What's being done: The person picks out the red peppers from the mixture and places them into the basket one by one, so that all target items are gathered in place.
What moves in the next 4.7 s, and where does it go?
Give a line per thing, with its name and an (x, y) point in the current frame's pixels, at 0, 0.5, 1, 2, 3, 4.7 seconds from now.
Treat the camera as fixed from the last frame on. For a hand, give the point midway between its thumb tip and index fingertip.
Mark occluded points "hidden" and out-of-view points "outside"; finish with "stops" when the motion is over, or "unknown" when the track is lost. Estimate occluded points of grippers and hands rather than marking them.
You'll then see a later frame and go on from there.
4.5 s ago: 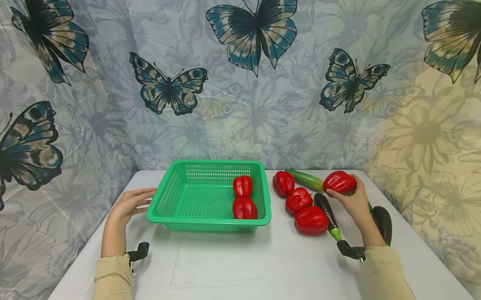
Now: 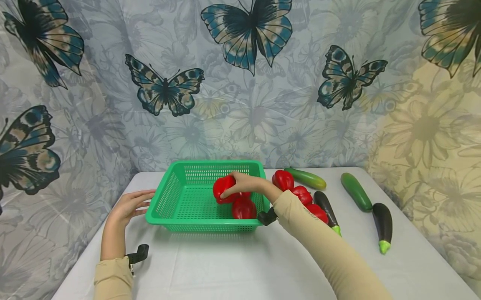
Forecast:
red bell pepper: hidden hidden (221, 195) (219, 203) (218, 208) (220, 209)

